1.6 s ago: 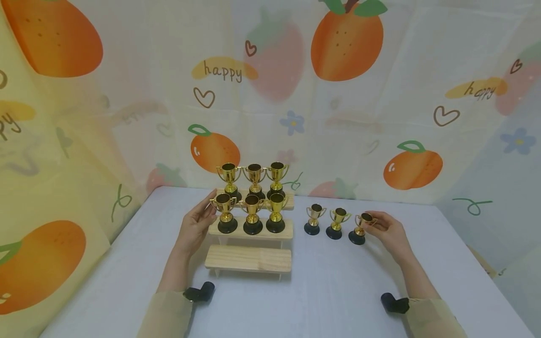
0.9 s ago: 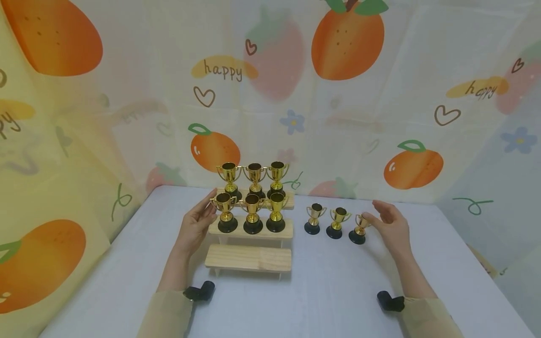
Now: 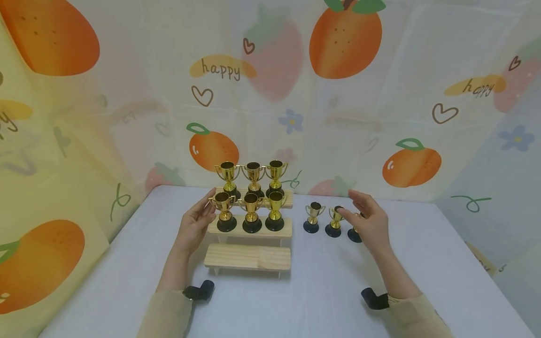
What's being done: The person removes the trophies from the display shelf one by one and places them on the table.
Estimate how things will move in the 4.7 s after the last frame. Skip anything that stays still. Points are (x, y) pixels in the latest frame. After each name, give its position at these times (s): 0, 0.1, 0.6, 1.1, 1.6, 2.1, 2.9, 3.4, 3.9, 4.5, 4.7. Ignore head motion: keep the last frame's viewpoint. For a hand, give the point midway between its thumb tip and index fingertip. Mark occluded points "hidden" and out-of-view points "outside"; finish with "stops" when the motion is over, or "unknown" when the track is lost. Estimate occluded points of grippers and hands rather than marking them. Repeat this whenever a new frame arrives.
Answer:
small gold trophy with black base: (275, 211) (275, 211) (275, 211) (275, 211) (275, 211) (275, 211) (275, 211) (278, 213) (285, 215) (298, 215) (302, 215)
right hand: (338, 200) (333, 200) (302, 201) (278, 199) (271, 198) (268, 198) (268, 198) (271, 199) (278, 202) (293, 202) (298, 202)

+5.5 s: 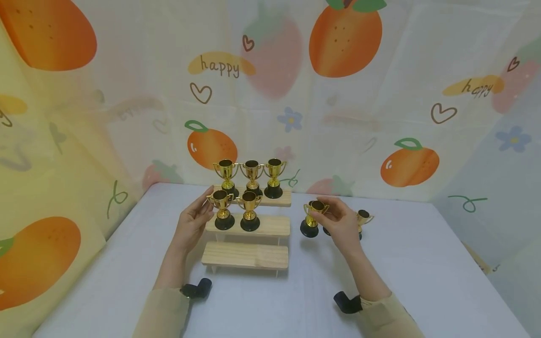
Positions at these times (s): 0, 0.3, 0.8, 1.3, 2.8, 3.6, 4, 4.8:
small gold trophy with black base: (313, 219) (313, 223) (313, 229) (313, 232) (313, 237) stops
right hand: (309, 206) (308, 211) (307, 217) (308, 220) (307, 224) (307, 225) (308, 220) (315, 208)

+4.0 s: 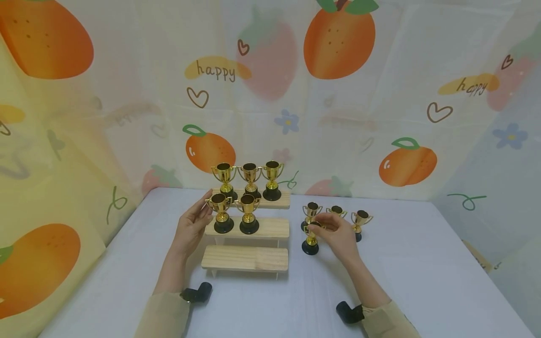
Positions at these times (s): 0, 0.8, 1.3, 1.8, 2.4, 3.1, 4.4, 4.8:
right hand: (307, 221) (313, 209) (307, 204) (296, 201) (269, 201) (243, 201) stops

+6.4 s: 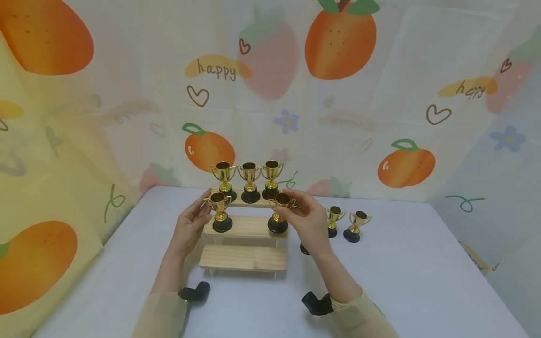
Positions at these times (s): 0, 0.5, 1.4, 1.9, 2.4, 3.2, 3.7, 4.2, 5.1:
small gold trophy with black base: (281, 213) (299, 214) (329, 215) (339, 216) (338, 223) (335, 231) (333, 236) stops
right hand: (275, 200) (295, 202) (326, 202) (338, 202) (336, 210) (331, 218) (328, 223) stops

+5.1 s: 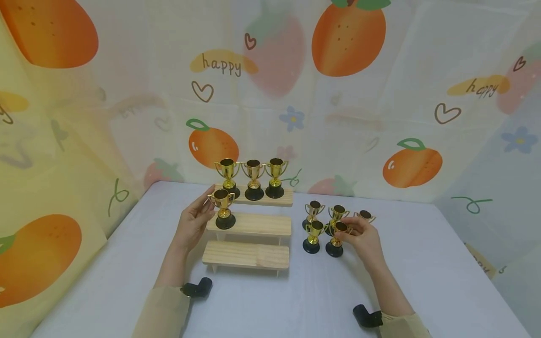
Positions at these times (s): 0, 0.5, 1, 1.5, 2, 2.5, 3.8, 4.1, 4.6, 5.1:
right hand: (332, 225) (332, 226) (331, 226) (333, 218) (333, 209) (305, 208) (234, 192) (230, 192) stops

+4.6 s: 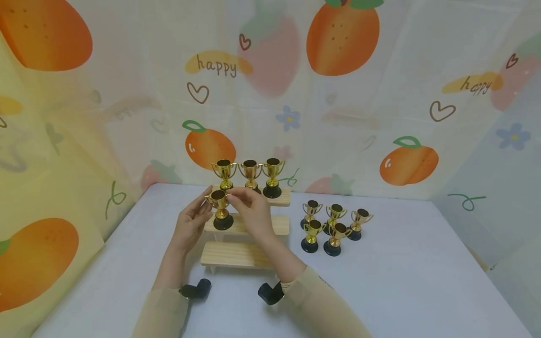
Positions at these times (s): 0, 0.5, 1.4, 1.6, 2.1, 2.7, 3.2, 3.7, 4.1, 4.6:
small gold trophy with black base: (221, 209) (220, 210) (227, 213) (230, 213) (246, 216) (274, 217) (288, 213) (315, 207) (333, 207) (357, 210)
right hand: (223, 193) (224, 194) (230, 197) (233, 198) (252, 201) (280, 203) (296, 201) (324, 194) (342, 196) (367, 199)

